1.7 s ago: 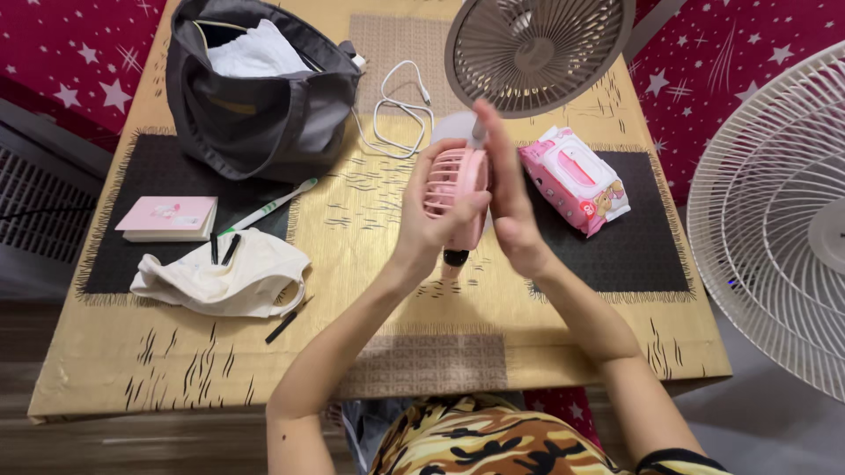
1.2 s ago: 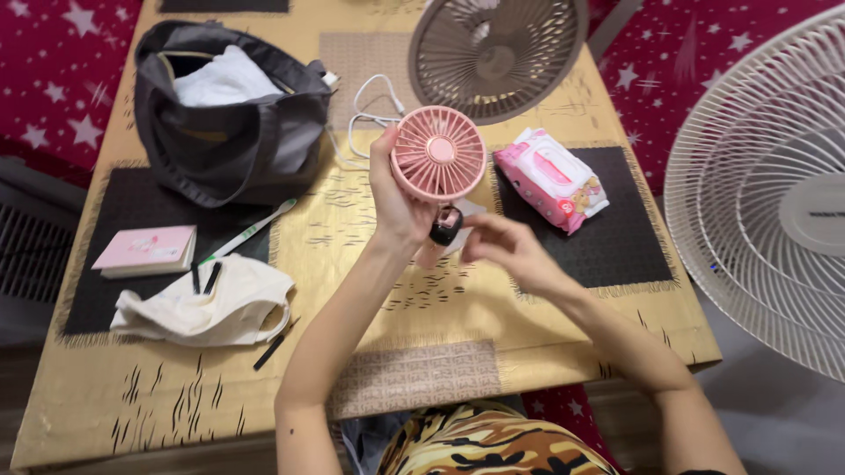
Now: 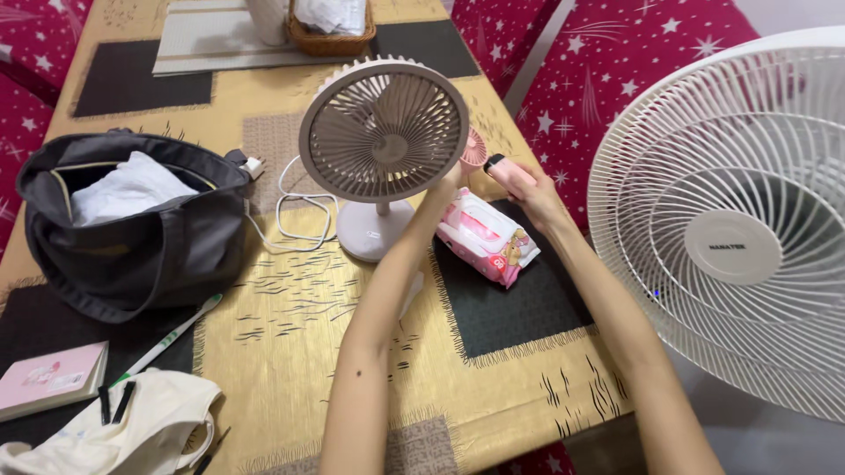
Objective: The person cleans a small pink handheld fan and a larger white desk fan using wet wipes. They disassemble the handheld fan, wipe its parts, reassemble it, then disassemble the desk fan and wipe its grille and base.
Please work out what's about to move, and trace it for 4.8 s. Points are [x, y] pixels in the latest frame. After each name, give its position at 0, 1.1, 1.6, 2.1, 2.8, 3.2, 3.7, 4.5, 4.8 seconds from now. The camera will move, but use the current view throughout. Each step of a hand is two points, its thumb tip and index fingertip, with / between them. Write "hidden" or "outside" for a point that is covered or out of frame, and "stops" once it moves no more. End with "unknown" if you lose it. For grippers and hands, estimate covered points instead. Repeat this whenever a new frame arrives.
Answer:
pink handheld fan: [490, 161] [468, 178] [453, 193] [453, 193] [453, 193] [453, 193] [453, 193] [453, 193] hidden
white desk fan: [385, 165] [385, 165] [385, 165] [385, 165] [385, 165] [385, 165] [385, 165] [391, 179] [385, 212]
white wet wipe: [413, 290] [413, 290] [303, 294] [260, 290] stops
small black screwdriver: [207, 458] [207, 458] [207, 458] [207, 458] [207, 458] [207, 458] [234, 419] [453, 151] [449, 170]
left hand: [466, 139]/[463, 136] [419, 261]/[421, 236] [277, 301]/[277, 288] [269, 346]/[266, 323] [54, 432]/[53, 418] [107, 412]/[102, 398] [214, 315]/[199, 293] [358, 197]/[360, 192] [356, 248]/[345, 229]
right hand: [513, 174]/[509, 165] [481, 188]/[484, 169] [389, 286]/[377, 265] [336, 326]/[332, 320] [230, 389]/[223, 378] [202, 466]/[175, 468] [252, 425]/[223, 421] [440, 165]/[436, 156] [440, 190]/[435, 180]

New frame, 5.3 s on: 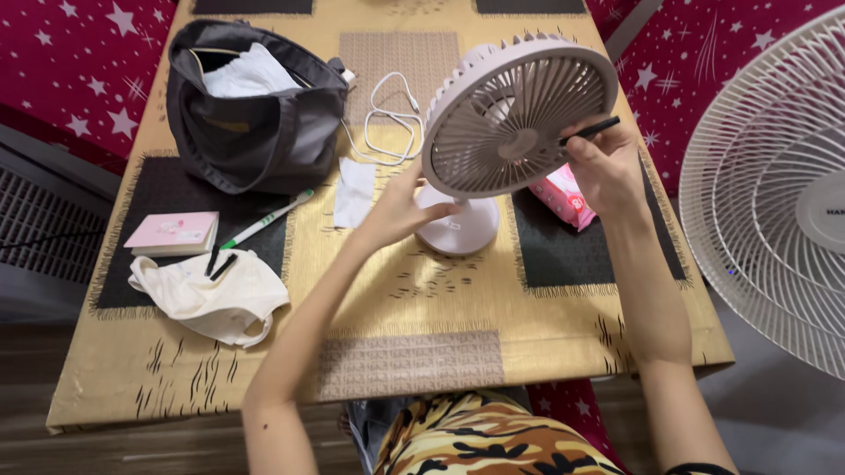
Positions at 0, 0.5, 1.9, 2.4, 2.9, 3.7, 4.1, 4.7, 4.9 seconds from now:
white wet wipe: [354, 193] [354, 193] [422, 242] [461, 277] [434, 200] [477, 197] [425, 190] [439, 211] [422, 201]
small black screwdriver: [588, 131] [594, 126] [508, 228] [522, 210] stops
left hand: [453, 208]/[445, 154] [400, 231]/[392, 228] [434, 242]/[426, 231] [451, 253]/[453, 236] [399, 213]/[411, 204] [433, 242]/[403, 200] [434, 248]/[404, 203] [427, 248]/[408, 204] [428, 247]/[407, 207]
right hand: [576, 143]/[574, 132] [579, 133]/[572, 120] [510, 238]/[511, 223] [472, 267]/[466, 241] [425, 260]/[429, 211] [479, 224]/[475, 204] [459, 212]/[465, 195] [443, 280]/[441, 225] [416, 240]/[420, 199]

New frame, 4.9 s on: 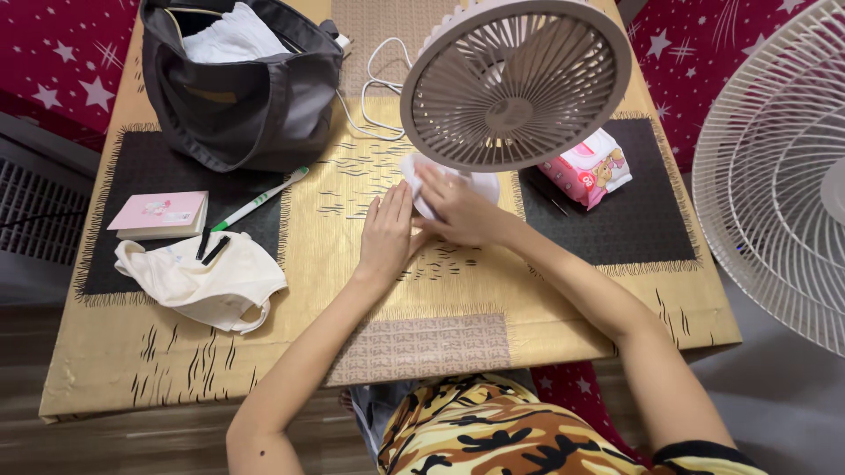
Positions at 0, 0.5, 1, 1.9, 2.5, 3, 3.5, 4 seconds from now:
white desk fan: [506, 125] [506, 125] [506, 125] [495, 126] [497, 115] [486, 123] [485, 129] [572, 9]
white wet wipe: [422, 181] [437, 189] [490, 198] [513, 188] [545, 182] [526, 237] stops
left hand: [430, 230]/[407, 188] [433, 230]/[411, 191] [415, 217]/[387, 170] [449, 149]/[393, 62] [463, 119]/[435, 64] [456, 133]/[418, 65] [412, 176]/[393, 142] [375, 154]/[349, 121]
right hand: [417, 223]/[420, 179] [436, 256]/[432, 204] [467, 245]/[467, 210] [537, 197]/[540, 176] [572, 184]/[560, 162] [587, 172]/[569, 154] [516, 48]/[522, 17] outside

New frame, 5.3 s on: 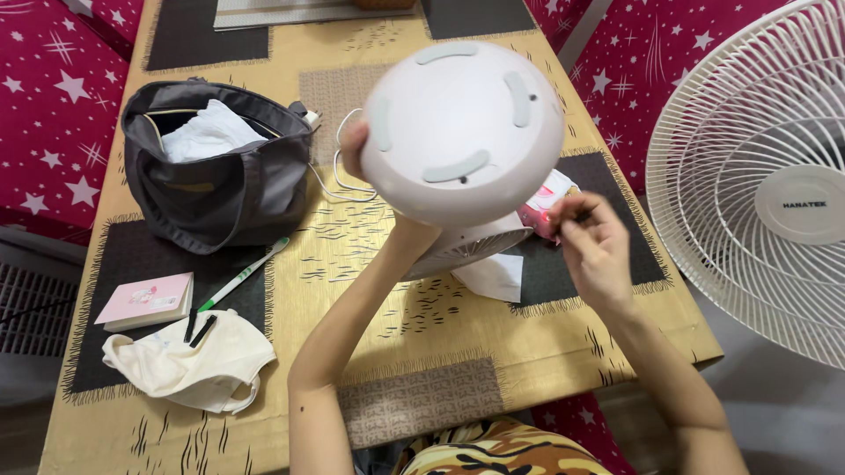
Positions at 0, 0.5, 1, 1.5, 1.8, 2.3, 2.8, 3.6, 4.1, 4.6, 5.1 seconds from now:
white desk fan: [462, 152] [482, 167] stops
left hand: [469, 169]/[391, 137] [488, 193]/[427, 135] [495, 195]/[423, 135] [492, 183]/[414, 138] [492, 182]/[410, 131] [497, 196]/[413, 134] [494, 201]/[416, 134] [494, 193]/[413, 134] [493, 187]/[408, 137] [492, 186]/[411, 133] [489, 177]/[402, 117]
right hand: [566, 223]/[568, 202] [516, 211]/[528, 190] [504, 211]/[511, 212] [501, 211]/[507, 210] [492, 217]/[498, 215] [489, 223]/[497, 213] [495, 224]/[502, 214] [490, 217]/[491, 214] [492, 217]/[496, 210] [491, 210]/[498, 207] [488, 201]/[494, 196]

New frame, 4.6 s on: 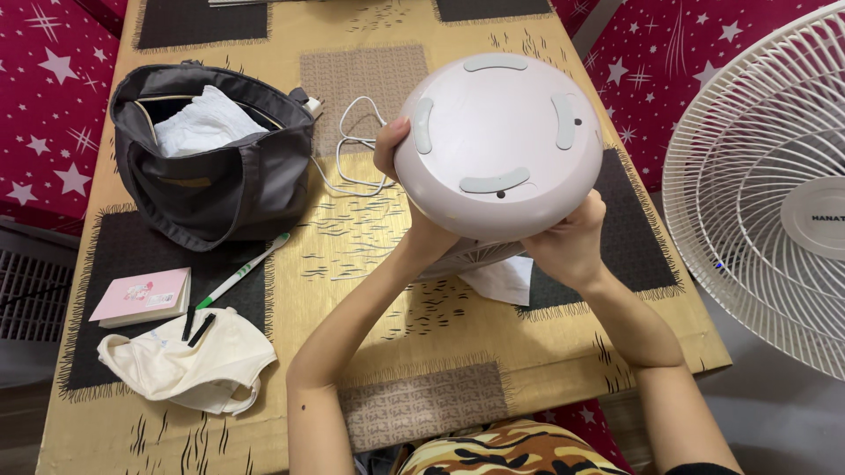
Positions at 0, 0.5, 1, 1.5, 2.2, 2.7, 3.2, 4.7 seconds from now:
white desk fan: [495, 164] [493, 162] [464, 171] [464, 172] [507, 197] [499, 187] [498, 181] [473, 166]
left hand: [506, 184]/[424, 128] [505, 176]/[414, 110] [463, 159]/[425, 48] [439, 139]/[421, 50] [456, 263]/[432, 120] [455, 238]/[423, 102] [454, 238]/[422, 100] [432, 192]/[409, 75]
right hand: [504, 210]/[513, 207] [502, 201]/[508, 196] [480, 180]/[482, 143] [487, 192]/[490, 164] [510, 237]/[513, 224] [499, 226]/[503, 209] [518, 200]/[515, 187] [471, 234]/[463, 229]

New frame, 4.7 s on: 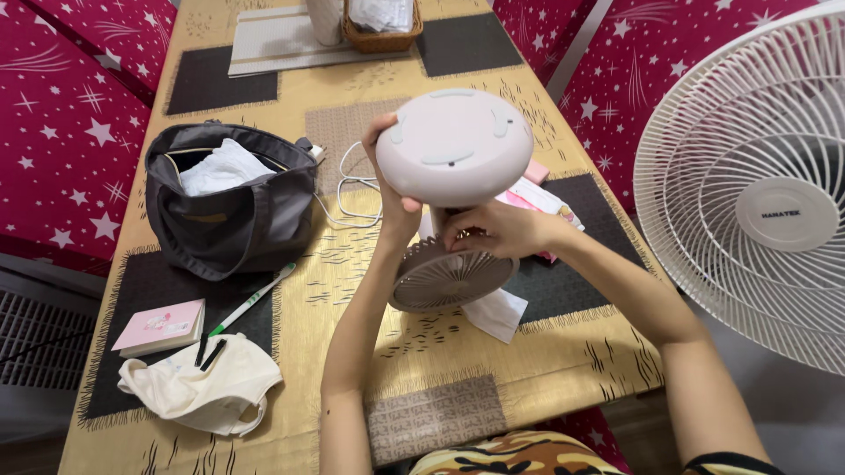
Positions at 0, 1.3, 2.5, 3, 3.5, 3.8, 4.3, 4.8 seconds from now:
white desk fan: [449, 191] [434, 195] [448, 193] [452, 195] [433, 201] [417, 197] [410, 198] [409, 198]
small black screwdriver: hidden hidden hidden hidden [502, 180] [506, 184] [513, 189] [518, 194]
left hand: [412, 214]/[390, 120] [409, 185]/[390, 107] [411, 213]/[387, 121] [416, 216]/[393, 120] [388, 181]/[378, 107] [342, 139]/[350, 97] [327, 136]/[335, 102] [321, 137]/[332, 104]
right hand: [456, 254]/[449, 251] [453, 241]/[449, 239] [457, 252]/[452, 253] [456, 255]/[450, 253] [489, 198]/[485, 193] [502, 190]/[503, 186] [508, 183]/[499, 174] [514, 201]/[516, 192]

